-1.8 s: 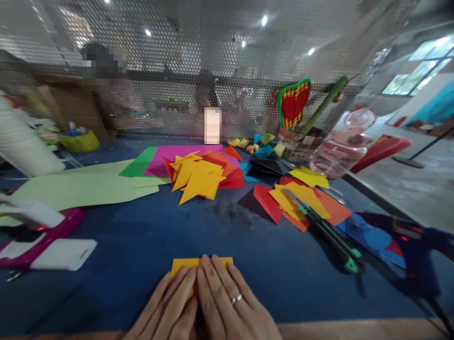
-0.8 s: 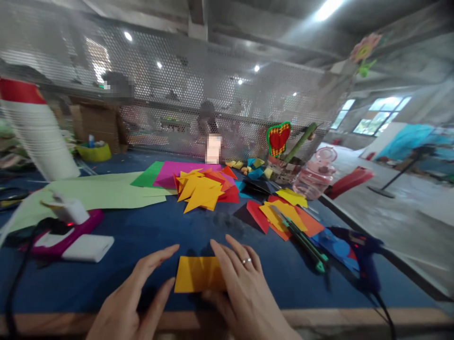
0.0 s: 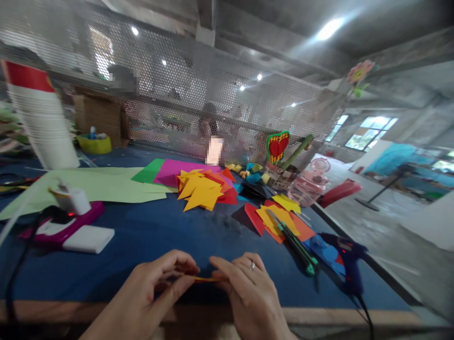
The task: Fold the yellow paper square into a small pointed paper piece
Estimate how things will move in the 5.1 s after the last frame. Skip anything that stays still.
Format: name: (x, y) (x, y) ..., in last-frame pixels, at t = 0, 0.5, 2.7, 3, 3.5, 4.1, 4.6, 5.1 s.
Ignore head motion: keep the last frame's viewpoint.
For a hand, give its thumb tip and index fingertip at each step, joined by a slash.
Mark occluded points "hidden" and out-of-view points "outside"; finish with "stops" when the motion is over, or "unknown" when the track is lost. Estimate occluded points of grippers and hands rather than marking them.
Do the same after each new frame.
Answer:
yellow paper square: (202, 280) (203, 287) (211, 276) (209, 274) (207, 270) (210, 273) (213, 287) (204, 276)
left hand: (195, 274)/(196, 272) (200, 294)/(205, 285) unknown
right hand: (224, 271)/(211, 261) (230, 274)/(207, 267) (230, 277)/(220, 241) (228, 261)/(218, 260) (224, 261)/(218, 257) (227, 264)/(218, 255) (221, 271)/(217, 276) (226, 296)/(209, 282)

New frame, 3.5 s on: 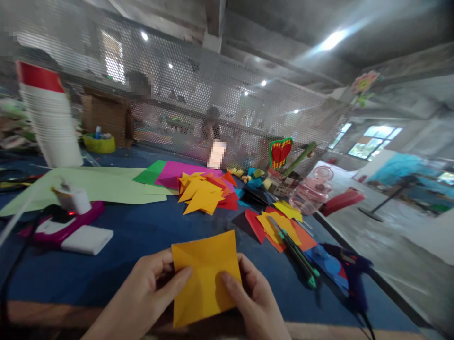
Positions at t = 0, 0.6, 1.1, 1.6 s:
yellow paper square: (205, 278) (208, 282) (210, 297) (202, 284)
left hand: (201, 271)/(203, 257) (203, 271)/(209, 261) (205, 276)/(203, 277) (193, 265)/(186, 248)
right hand: (222, 270)/(217, 265) (226, 273)/(217, 263) (219, 279)/(215, 284) (224, 307)/(206, 291)

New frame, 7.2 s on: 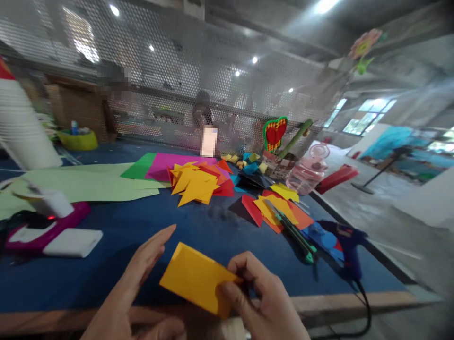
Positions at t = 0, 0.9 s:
left hand: (167, 299)/(163, 243) (205, 252)/(204, 237)
right hand: (226, 277)/(227, 283) (236, 278)/(220, 278)

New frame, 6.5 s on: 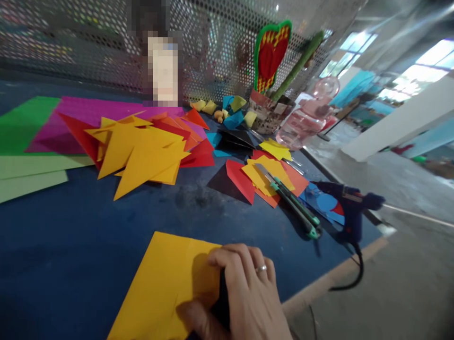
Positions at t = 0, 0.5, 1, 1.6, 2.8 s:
yellow paper square: (170, 288) (169, 296) (168, 305) (168, 316) (174, 304)
right hand: (192, 283)/(210, 262) (226, 281)/(215, 285) outside/(191, 334) outside/(179, 339) outside

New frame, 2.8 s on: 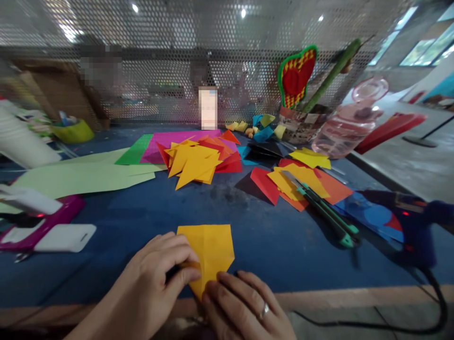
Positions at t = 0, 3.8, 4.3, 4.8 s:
yellow paper square: (206, 255) (209, 237) (208, 238) (207, 241)
left hand: (191, 259)/(193, 270) (194, 256)/(205, 249) (193, 266)/(198, 238) (175, 269)/(182, 234)

